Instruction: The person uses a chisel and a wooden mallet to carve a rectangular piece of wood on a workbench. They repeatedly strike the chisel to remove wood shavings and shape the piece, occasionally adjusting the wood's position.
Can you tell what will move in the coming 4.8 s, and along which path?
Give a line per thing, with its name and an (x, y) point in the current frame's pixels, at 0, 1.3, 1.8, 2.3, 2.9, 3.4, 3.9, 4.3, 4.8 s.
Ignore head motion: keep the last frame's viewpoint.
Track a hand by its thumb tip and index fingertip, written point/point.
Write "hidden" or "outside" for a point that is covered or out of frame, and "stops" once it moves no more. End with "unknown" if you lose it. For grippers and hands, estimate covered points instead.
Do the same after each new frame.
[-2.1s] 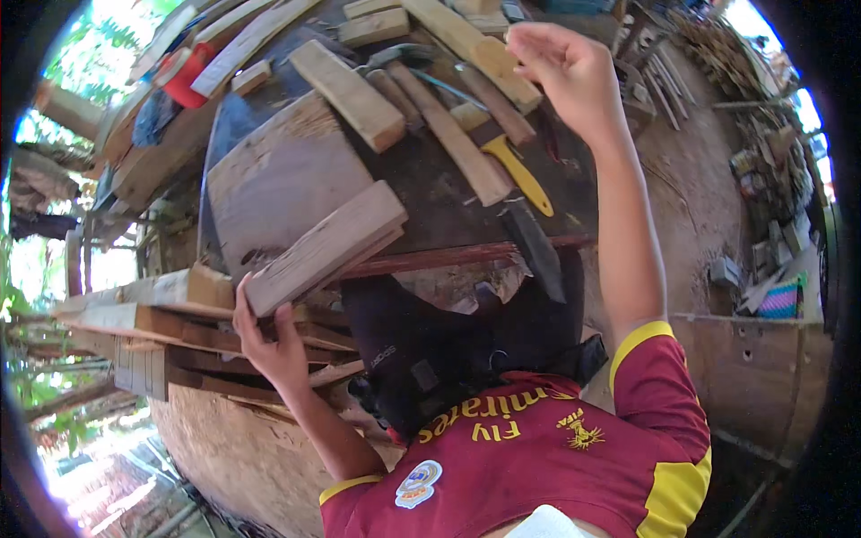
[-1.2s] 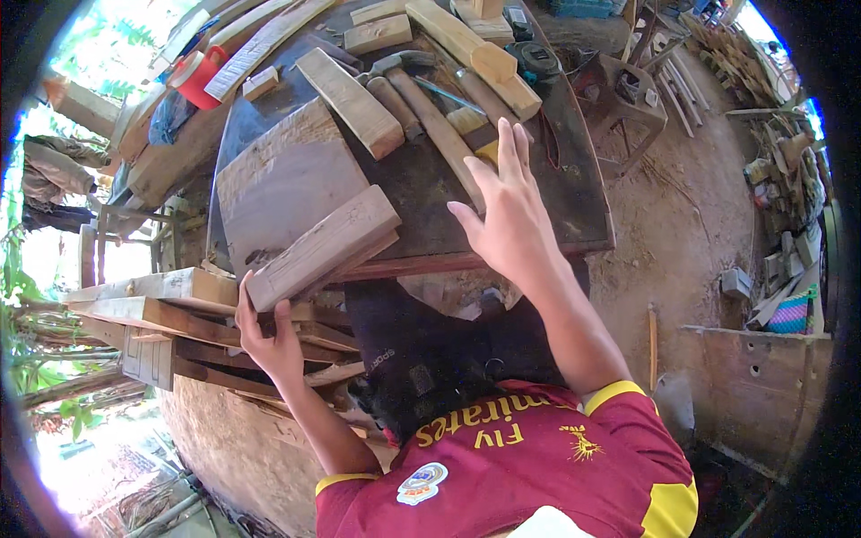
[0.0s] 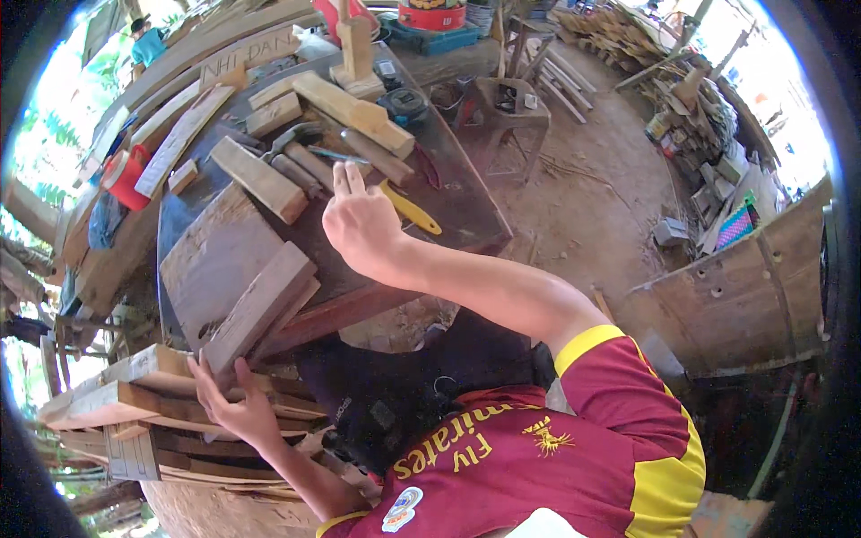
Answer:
wooden-handled chisel: (282, 164) (325, 286) (260, 340) (181, 490) (365, 430) (380, 430) (378, 431) (371, 434) (308, 387)
thick curved wood block (mallet): (258, 179) (258, 179) (258, 179) (258, 179) (258, 179) (258, 179) (254, 180) (250, 164) (331, 202)
small light wood offcut: (370, 117) (370, 117) (370, 117) (370, 117) (370, 117) (320, 136) stops
left hand: (234, 360)/(192, 352) (239, 208)/(273, 214) (170, 261)/(211, 294) (184, 476)/(177, 482) (413, 422)/(404, 412) (427, 418)/(417, 413) (424, 415)/(412, 405) (418, 418)/(402, 411) (308, 376)/(287, 372)
right hand: (348, 218)/(348, 196) (432, 376)/(414, 329) (408, 409)/(381, 361) (423, 262)/(422, 219) (386, 141)/(402, 131) (364, 119)/(359, 107) (275, 192)/(295, 159) (267, 151)/(272, 160) (381, 262)/(355, 215)

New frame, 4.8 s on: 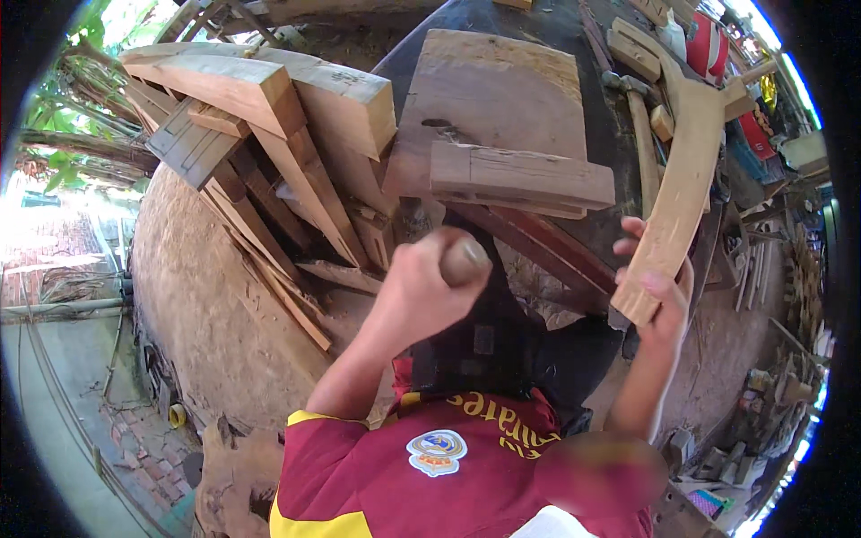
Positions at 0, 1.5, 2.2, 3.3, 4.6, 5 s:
wooden-handled chisel: (451, 262) (443, 220) (541, 203) (563, 147) (559, 124) (562, 121)
thick curved wood block (mallet): (679, 202) (608, 143) (663, 230) (660, 270) (662, 239) (664, 238)
left hand: (485, 266)/(468, 240) (479, 218)/(458, 187) (600, 272)/(616, 237) (673, 211)/(665, 142) (625, 146)/(610, 112) (631, 146)/(612, 109)
right hand: (651, 274)/(649, 211) (593, 217)/(584, 179) (638, 330)/(632, 272) (644, 341)/(639, 263) stops

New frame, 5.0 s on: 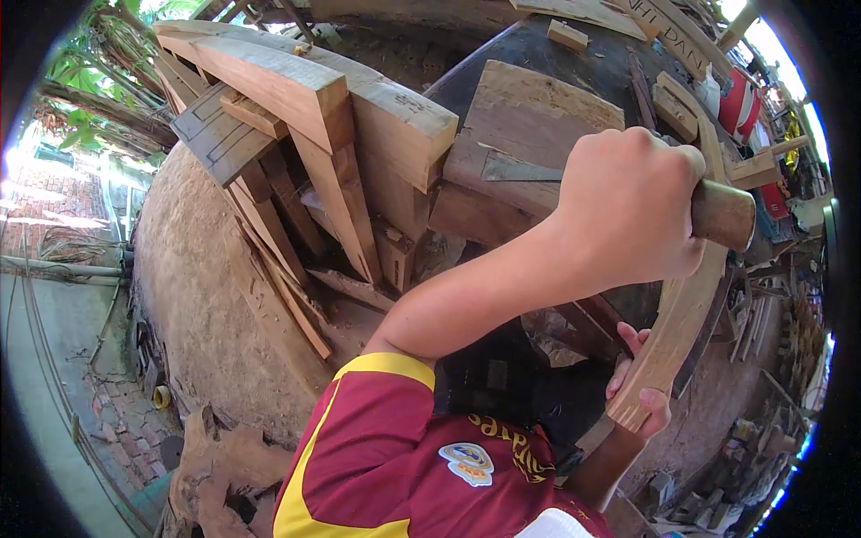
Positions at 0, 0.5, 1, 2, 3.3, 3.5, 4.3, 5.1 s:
wooden-handled chisel: (619, 191) (617, 194) (617, 195) (619, 174) (611, 180) (609, 184) (602, 185) (565, 163)
thick curved wood block (mallet): (683, 307) (681, 310) (679, 311) (772, 379) (778, 289) (752, 275) (726, 249) (681, 237)
left hand: (676, 226)/(667, 188) (672, 230)/(668, 198) (670, 234)/(661, 197) (676, 198)/(663, 171) (670, 213)/(663, 182) (667, 212)/(662, 181) (657, 211)/(651, 186) (630, 208)/(623, 184)
right hand: (648, 394)/(651, 324) (645, 394)/(649, 326) (644, 393)/(647, 328) (745, 368)/(787, 379) (723, 321)/(779, 316) (690, 314)/(752, 305) (670, 316)/(745, 313) (651, 322)/(711, 301)

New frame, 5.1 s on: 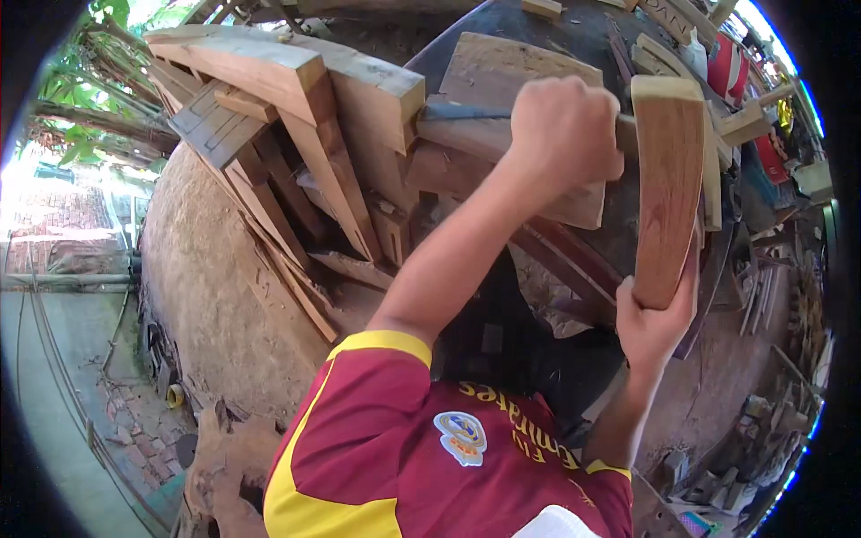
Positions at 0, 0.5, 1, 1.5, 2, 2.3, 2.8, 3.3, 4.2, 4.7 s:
wooden-handled chisel: (538, 121) (592, 140) (588, 118) (586, 109) (585, 106) (583, 103) (572, 91) (584, 108) (580, 110) (570, 112)
thick curved wood block (mallet): (667, 188) (727, 290) (738, 301) (754, 318) (751, 314) (753, 312) (741, 113) (782, 230) (756, 269) (693, 166)
left hand: (608, 159)/(599, 137) (650, 176)/(643, 149) (649, 137)/(638, 113) (647, 122)/(635, 99) (645, 118)/(633, 93) (643, 112)/(630, 89) (634, 103)/(619, 81) (642, 118)/(630, 99) (636, 125)/(629, 109) (626, 125)/(620, 109)
right hand: (644, 278)/(705, 253) (663, 312)/(713, 304) (686, 326)/(730, 307) (720, 320)/(756, 307) (710, 317)/(754, 308) (716, 317)/(758, 310) (703, 207)/(755, 186) (729, 249)/(773, 245) (717, 255)/(763, 258) (665, 252)/(724, 214)

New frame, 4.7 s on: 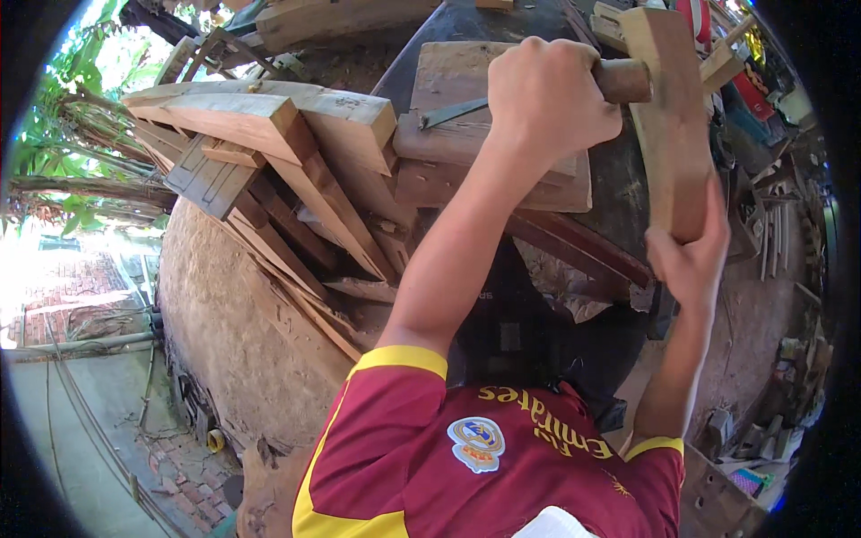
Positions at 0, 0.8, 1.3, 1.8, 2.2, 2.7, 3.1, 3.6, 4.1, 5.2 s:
wooden-handled chisel: (538, 95) (531, 99) (534, 100) (527, 105) (525, 106) (534, 118) (550, 121) (556, 120) (542, 101) (545, 115)
thick curved wood block (mallet): (674, 121) (749, 153) (734, 176) (710, 129) (724, 168) (702, 174) (734, 201) (731, 204) (764, 259) (702, 117)
left hand: (596, 97)/(587, 81) (593, 103)/(576, 84) (589, 105)/(586, 78) (587, 106)/(584, 76) (584, 110)/(576, 90) (592, 128)/(584, 110) (609, 131)/(597, 113) (614, 122)/(600, 96) (606, 96)/(582, 79) (616, 124)/(604, 99)
right hand: (663, 215)/(716, 163) (691, 211)/(744, 186) (675, 208)/(725, 188) (667, 207)/(712, 175) (669, 213)/(721, 187) (647, 238)/(706, 203) (671, 265)/(732, 233) (662, 277)/(728, 240) (741, 263)/(793, 244) (689, 217)/(737, 184)

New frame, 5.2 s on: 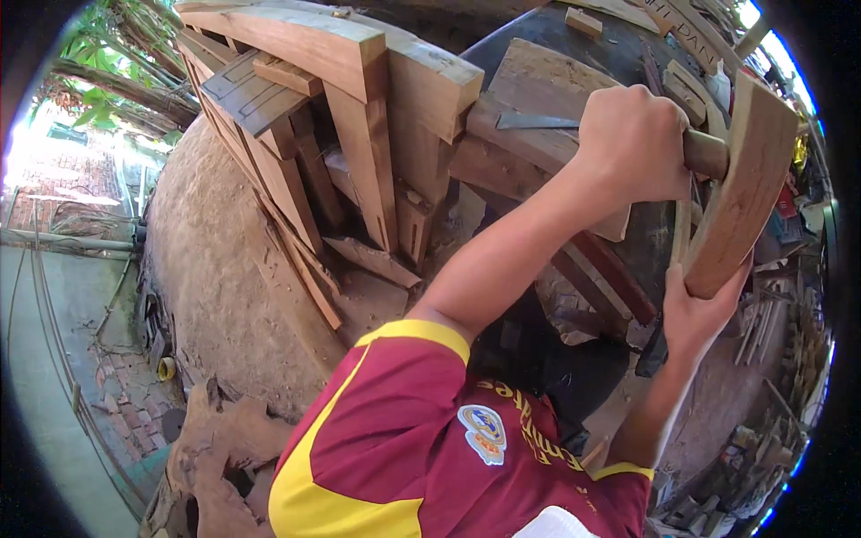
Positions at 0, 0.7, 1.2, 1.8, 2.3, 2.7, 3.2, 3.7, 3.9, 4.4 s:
wooden-handled chisel: (612, 134) (613, 132) (606, 137) (589, 146) (510, 230) (550, 201) (536, 200) (540, 169) (539, 175) (604, 157)
thick curved wood block (mallet): (740, 186) (757, 300) (725, 210) (714, 276) (663, 343) (657, 346) (657, 344) (653, 344) stops
rectangular brown wood workpiece: (538, 143) (538, 143) (538, 143) (538, 143) (538, 143) (546, 145) (534, 154) (528, 135) (521, 131) (521, 131)
left hand: (672, 164)/(666, 139) (667, 171)/(663, 148) (654, 176)/(652, 153) (635, 195)/(631, 172) (555, 234)/(573, 180) (595, 193)/(586, 153) (588, 201)/(573, 153) (589, 178)/(572, 130) (592, 176)/(572, 123) (646, 188)/(643, 165)
right hand: (705, 268)/(753, 252) (714, 279)/(755, 288) (666, 275)/(730, 264) (642, 297)/(701, 299) (585, 355)/(646, 351) (578, 361)/(638, 357) (587, 359)/(637, 356) stops

